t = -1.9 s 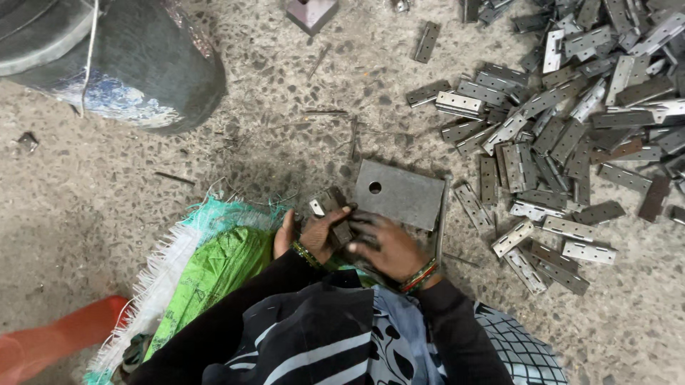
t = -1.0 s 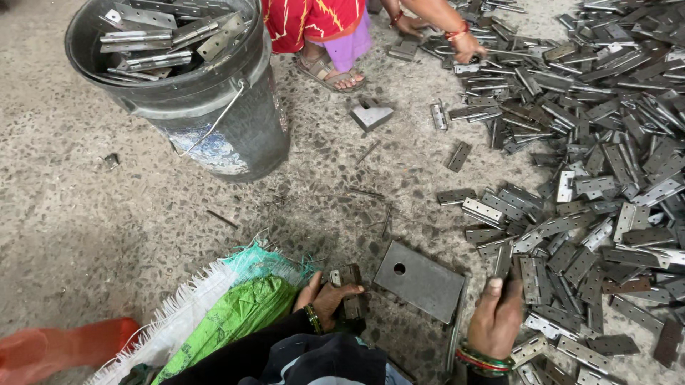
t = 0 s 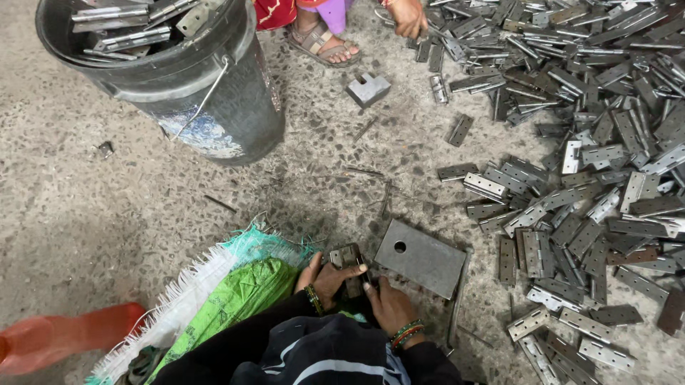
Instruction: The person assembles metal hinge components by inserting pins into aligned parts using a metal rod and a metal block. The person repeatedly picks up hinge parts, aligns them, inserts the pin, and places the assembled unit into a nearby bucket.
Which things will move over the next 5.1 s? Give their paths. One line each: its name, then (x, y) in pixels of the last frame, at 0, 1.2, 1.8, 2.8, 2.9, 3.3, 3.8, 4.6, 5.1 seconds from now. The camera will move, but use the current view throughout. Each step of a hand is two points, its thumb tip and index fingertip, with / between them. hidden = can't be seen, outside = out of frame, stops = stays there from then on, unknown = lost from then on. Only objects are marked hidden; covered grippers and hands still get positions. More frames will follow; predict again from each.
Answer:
stack of metal hinges: (346, 267) (359, 269) (426, 265) (434, 272) (435, 269) (434, 273) (433, 272) (186, 46) (190, 31)
metal rod: (457, 299) (457, 299) (460, 285) (470, 287) (443, 281) (449, 280) (455, 290) (473, 298) (473, 298)
left hand: (363, 270)/(359, 265) (363, 265)/(372, 264) (433, 283)/(437, 252) (436, 292)/(442, 259) (436, 291)/(442, 259) (438, 294)/(442, 259) (432, 286)/(438, 262) (220, 71)/(185, 34) unknown
right hand: (371, 287)/(383, 282) (357, 311)/(365, 273) (455, 302)/(465, 305) (467, 314)/(468, 308) (448, 301)/(454, 308) (456, 313)/(459, 306) (459, 309)/(458, 322) (468, 284)/(475, 288) (465, 337)/(474, 327)

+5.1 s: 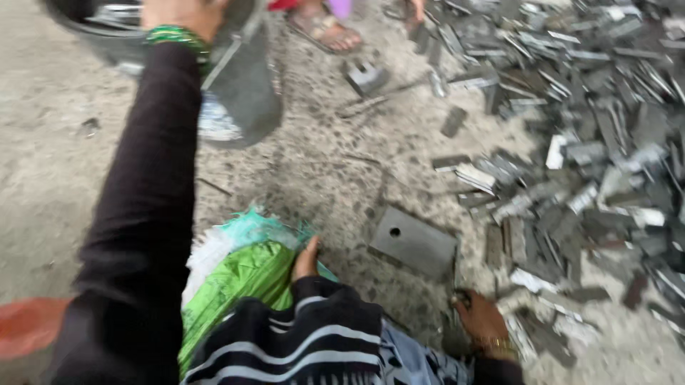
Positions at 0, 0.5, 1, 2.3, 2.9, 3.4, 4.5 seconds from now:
stack of metal hinges: hidden hidden hidden hidden (383, 218) (407, 242) (386, 252)
steel hinge: hidden hidden hidden (480, 235) (443, 226) hidden hidden
right hand: (454, 301)/(461, 293) (556, 297)/(577, 298) (520, 280)/(543, 268) (493, 241)/(478, 236) (446, 238)/(441, 244) (428, 241)/(412, 243) (505, 273)/(517, 277)

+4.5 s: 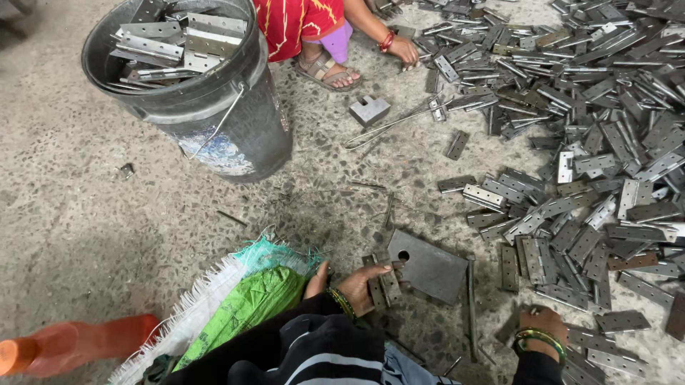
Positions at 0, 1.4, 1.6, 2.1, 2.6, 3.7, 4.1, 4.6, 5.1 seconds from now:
stack of metal hinges: (381, 281) (374, 272) (372, 275) (375, 283) (358, 276) (381, 281) (359, 282) (349, 283) (355, 286)
brownish steel hinge: (532, 260) (532, 260) (532, 260) (532, 260) (522, 258) (426, 271) hidden hidden hidden
steel hinge: hidden hidden hidden hidden hidden (534, 252) (510, 259) (491, 260) (482, 231)
left hand: (387, 267)/(394, 272) (391, 272)/(378, 276) (390, 276)/(386, 275) (384, 267)/(385, 269) (327, 255)/(358, 259) (317, 266)/(336, 266) (318, 264)/(335, 264) (323, 264)/(347, 263) (323, 263)/(345, 260)
right hand: (522, 306)/(536, 311) (406, 280)/(411, 279) (415, 277)/(415, 277) (431, 257)/(429, 255) (512, 269)/(542, 264) (421, 267)/(431, 265) (500, 269)/(528, 265) (470, 274)/(507, 269) (471, 250)/(481, 246)

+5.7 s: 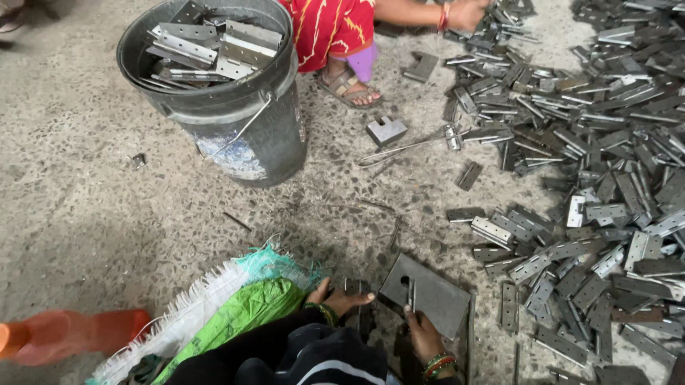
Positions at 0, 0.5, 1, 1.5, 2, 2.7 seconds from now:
steel hinge: (412, 297) (377, 294) hidden hidden hidden hidden
dark steel hinge: (510, 306) (510, 306) (510, 306) (494, 296) (436, 281) (382, 295)
left hand: (368, 301)/(365, 293) (347, 289)/(362, 290) (344, 294)/(360, 289) (346, 272)/(368, 283) (341, 266)/(360, 280) (347, 292)/(361, 288)
right hand: (407, 299)/(409, 313) (390, 297)/(393, 296) (380, 305)/(386, 290) (491, 296)/(502, 309) (439, 287)/(434, 298) (392, 300)/(394, 299)

